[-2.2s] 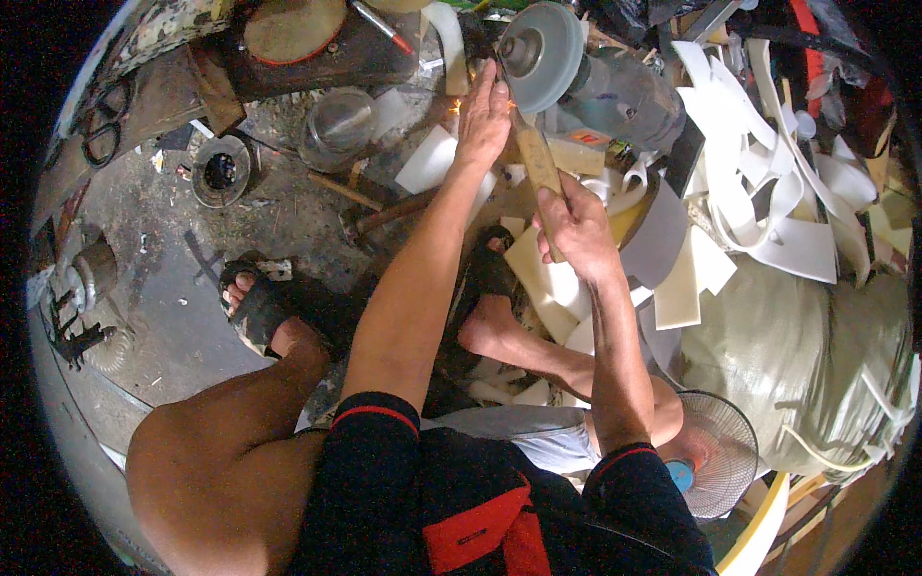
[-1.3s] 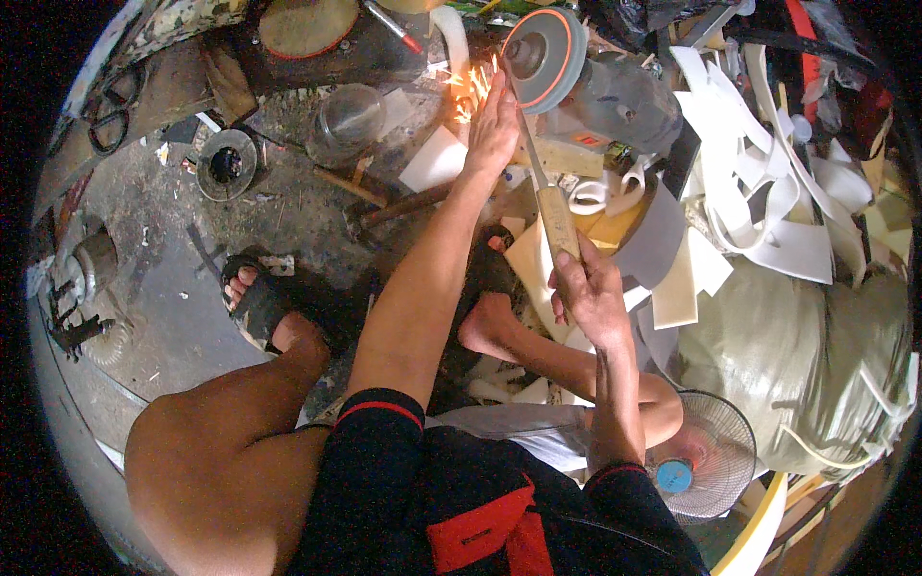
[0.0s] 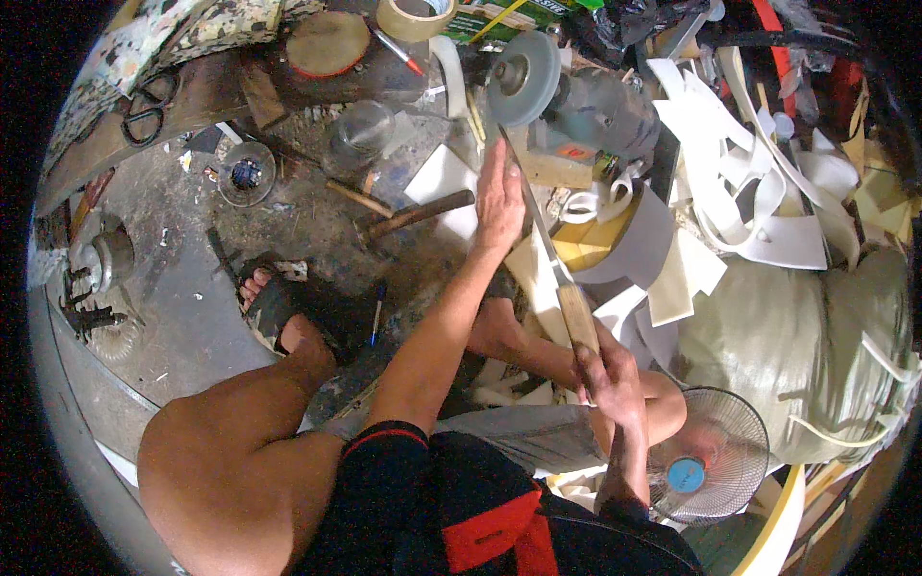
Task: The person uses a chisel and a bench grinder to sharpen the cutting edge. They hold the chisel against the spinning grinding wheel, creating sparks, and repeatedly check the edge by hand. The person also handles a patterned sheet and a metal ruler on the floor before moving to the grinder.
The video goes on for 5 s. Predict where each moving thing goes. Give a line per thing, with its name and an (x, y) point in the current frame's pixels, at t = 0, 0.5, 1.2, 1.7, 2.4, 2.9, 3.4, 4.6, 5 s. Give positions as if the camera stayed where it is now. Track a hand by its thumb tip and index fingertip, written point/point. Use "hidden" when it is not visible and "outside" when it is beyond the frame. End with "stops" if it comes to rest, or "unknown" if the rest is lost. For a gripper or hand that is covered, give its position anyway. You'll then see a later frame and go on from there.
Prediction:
long chisel blade with wooden handle: (550, 248) (509, 135) (515, 148) (539, 210) (588, 264) (543, 229) (497, 137) (492, 155) (479, 193)
left hand: (513, 166)/(499, 138) (496, 112)/(482, 92) (497, 113)/(485, 91) (503, 126)/(489, 105) (532, 217)/(520, 193) (551, 228)/(539, 231) (501, 159)/(486, 175) (505, 184)/(497, 209) (492, 241)/(476, 238)
right hand: (583, 347)/(580, 314) (534, 196)/(526, 195) (540, 212)/(533, 205) (571, 298)/(565, 271) (608, 369)/(608, 334) (574, 288)/(572, 269) (503, 141)/(499, 116) (485, 143)/(489, 109) (473, 155)/(490, 114)

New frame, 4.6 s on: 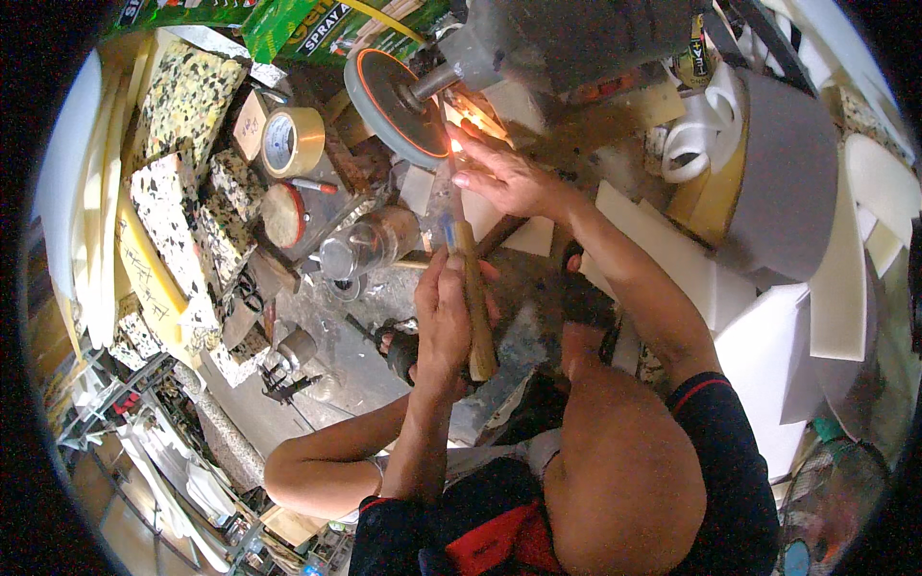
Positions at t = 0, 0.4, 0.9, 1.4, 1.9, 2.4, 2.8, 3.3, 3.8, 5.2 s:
long chisel blade with wooden handle: (455, 202) (463, 254) (471, 325) (487, 281) (453, 183) (451, 162) (460, 213) (470, 282) (477, 331) (456, 177)
left hand: (452, 254)/(484, 267) (460, 327)/(479, 305) (468, 411)/(476, 372) (484, 366)/(497, 337) (454, 232)/(473, 231) (444, 202)/(473, 210) (457, 265)/(475, 249) (471, 359)/(478, 323) (481, 415)/(483, 373) (449, 223)/(474, 222)
right hand: (456, 180)/(446, 130) (458, 197)/(452, 134) (460, 255)/(460, 181) (488, 205)/(483, 152) (445, 128)/(438, 99) (439, 123)/(439, 94) (446, 146)/(440, 107) (448, 162)/(443, 117) (462, 217)/(453, 166) (446, 142)/(438, 104)

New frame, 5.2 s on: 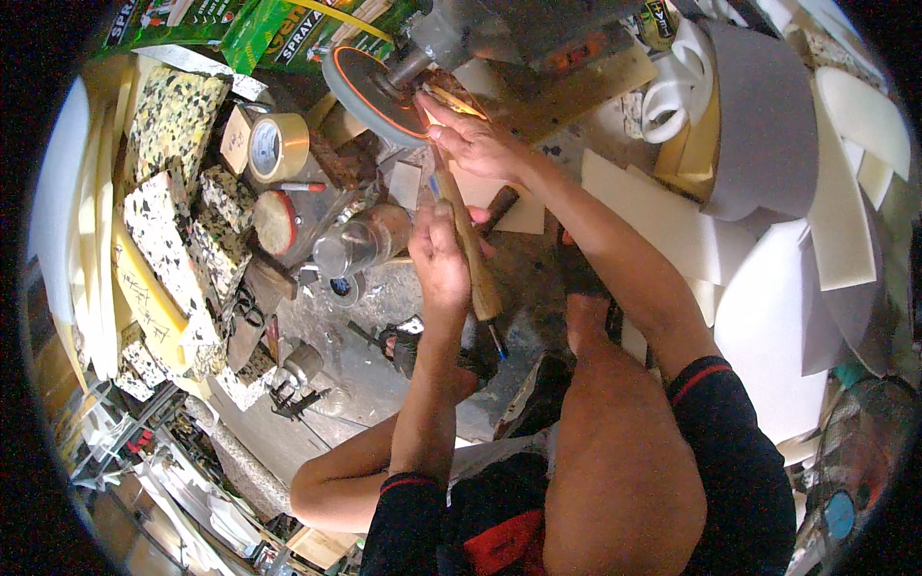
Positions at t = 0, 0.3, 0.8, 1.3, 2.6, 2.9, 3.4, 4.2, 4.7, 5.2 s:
long chisel blade with wooden handle: (439, 161) (458, 212) (472, 286) (388, 322) (260, 455) (248, 441) (237, 450) (258, 452) stops
left hand: (438, 203)/(463, 203) (466, 277)/(481, 257) (485, 369)/(488, 334) (449, 391)/(419, 362) (192, 470)/(206, 464) (191, 460)/(185, 441) (188, 490)/(171, 458) (192, 477)/(177, 448) (192, 460)/(194, 442) (191, 464)/(188, 441)
right hand: (426, 130)/(415, 96) (433, 140)/(423, 106) (444, 176)/(434, 129) (460, 312)/(428, 240) (389, 439)/(357, 408) (377, 430)/(339, 398) (398, 419)/(389, 393) (411, 429)/(386, 397) (409, 436)/(364, 410) (408, 434)/(361, 407)

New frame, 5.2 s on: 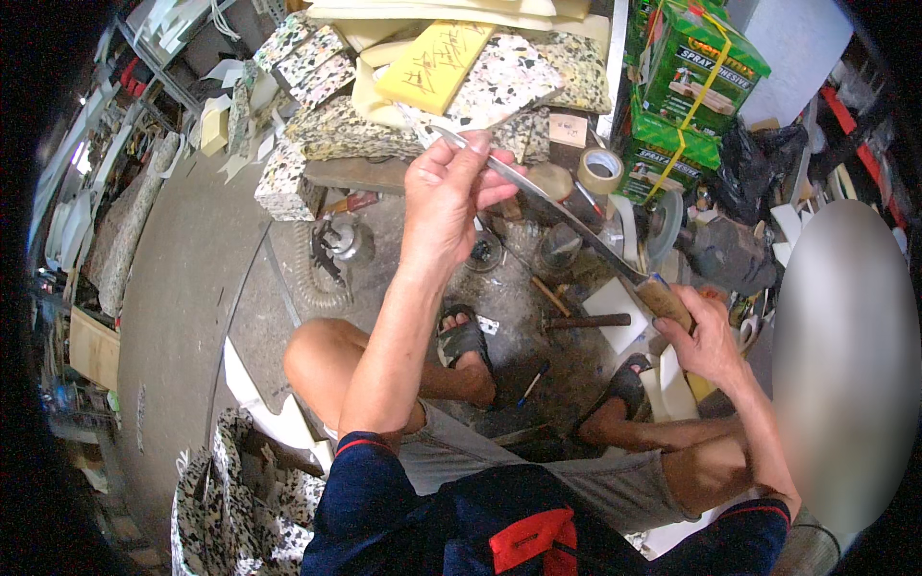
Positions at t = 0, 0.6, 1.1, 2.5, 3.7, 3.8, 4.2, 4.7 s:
long chisel blade with wooden handle: (586, 235) (596, 244) (723, 239) (682, 297) (692, 263) (685, 284) (674, 310) (676, 297)
left hand: (478, 138)/(489, 138) (457, 136)/(470, 120) (620, 160)/(618, 171) (667, 218)/(641, 193) (656, 170)/(638, 161) (662, 210)/(646, 196) (662, 240)/(637, 219) (654, 221)/(647, 207)
right hand: (660, 324)/(665, 292) (654, 327)/(661, 295) (743, 325)/(737, 308) (700, 364)/(698, 365) (705, 339)/(716, 314) (696, 369)/(712, 346) (675, 393)/(692, 374) (679, 374)/(697, 354)

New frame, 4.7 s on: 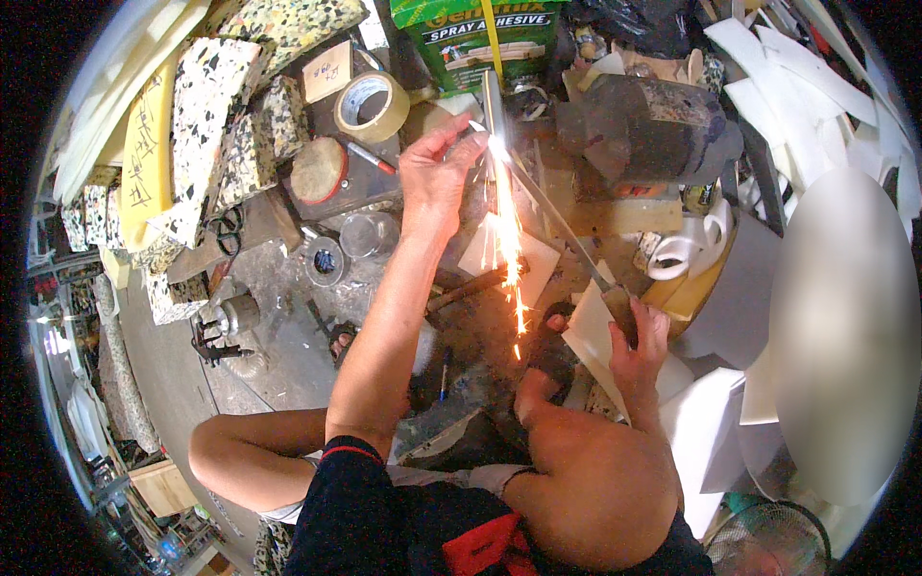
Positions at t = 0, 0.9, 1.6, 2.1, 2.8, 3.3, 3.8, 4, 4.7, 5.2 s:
long chisel blade with wooden handle: (568, 236) (471, 115) (453, 396) (424, 465) (213, 517) (176, 507) (170, 500) (170, 501) (151, 475) (255, 388)
left hand: (480, 136)/(466, 116) (323, 33)/(316, 25) (417, 193)/(420, 171) (381, 221)/(391, 223) (140, 339)/(154, 322) (121, 417)/(128, 403) (136, 441)/(127, 416) (145, 445)/(137, 420) (168, 425)/(168, 414) (177, 404)/(174, 398)
right hand: (616, 327)/(635, 299) (572, 218)/(583, 166) (573, 376)/(529, 358) (597, 389)/(559, 368) (443, 506)/(457, 416) (245, 492)/(298, 440) (221, 450)/(266, 424) (233, 442)/(279, 420) (274, 436)/(291, 431) (339, 381)/(337, 363)

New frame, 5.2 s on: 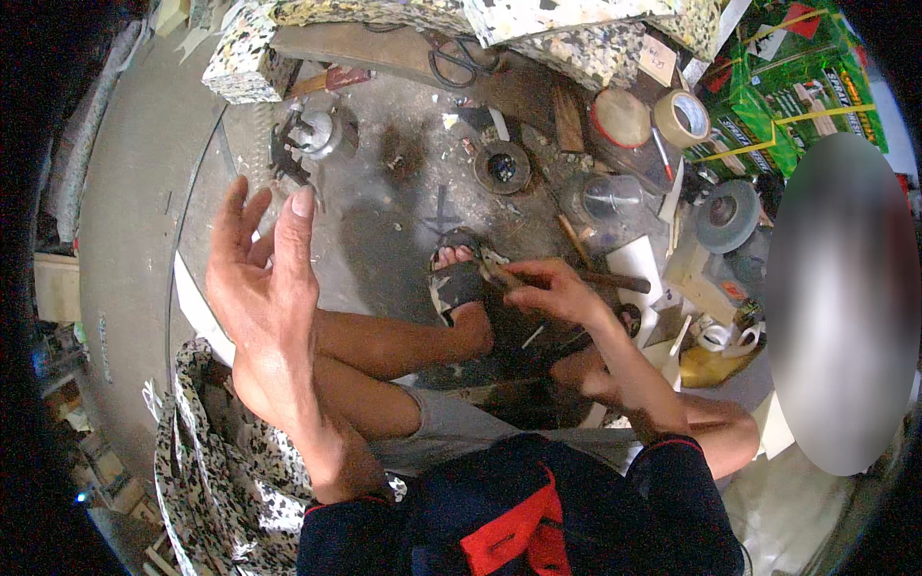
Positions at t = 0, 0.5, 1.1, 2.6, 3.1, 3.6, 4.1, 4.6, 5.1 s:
long chisel blade with wooden handle: (468, 255) (448, 163) (463, 155) stops
long metal ruler: (229, 163) (229, 163) (229, 163) (229, 163) (229, 163) (229, 163) (265, 254) (285, 251) (275, 281)
left hand: (300, 193)/(254, 179) (293, 197)/(309, 202) (415, 191)/(407, 180) unknown
right hand: (510, 297)/(496, 275) (490, 213)/(499, 195) (701, 266)/(706, 269) outside outside (816, 451)/(842, 416) (542, 323)/(540, 314) (550, 308)/(545, 301) (535, 299)/(534, 277)

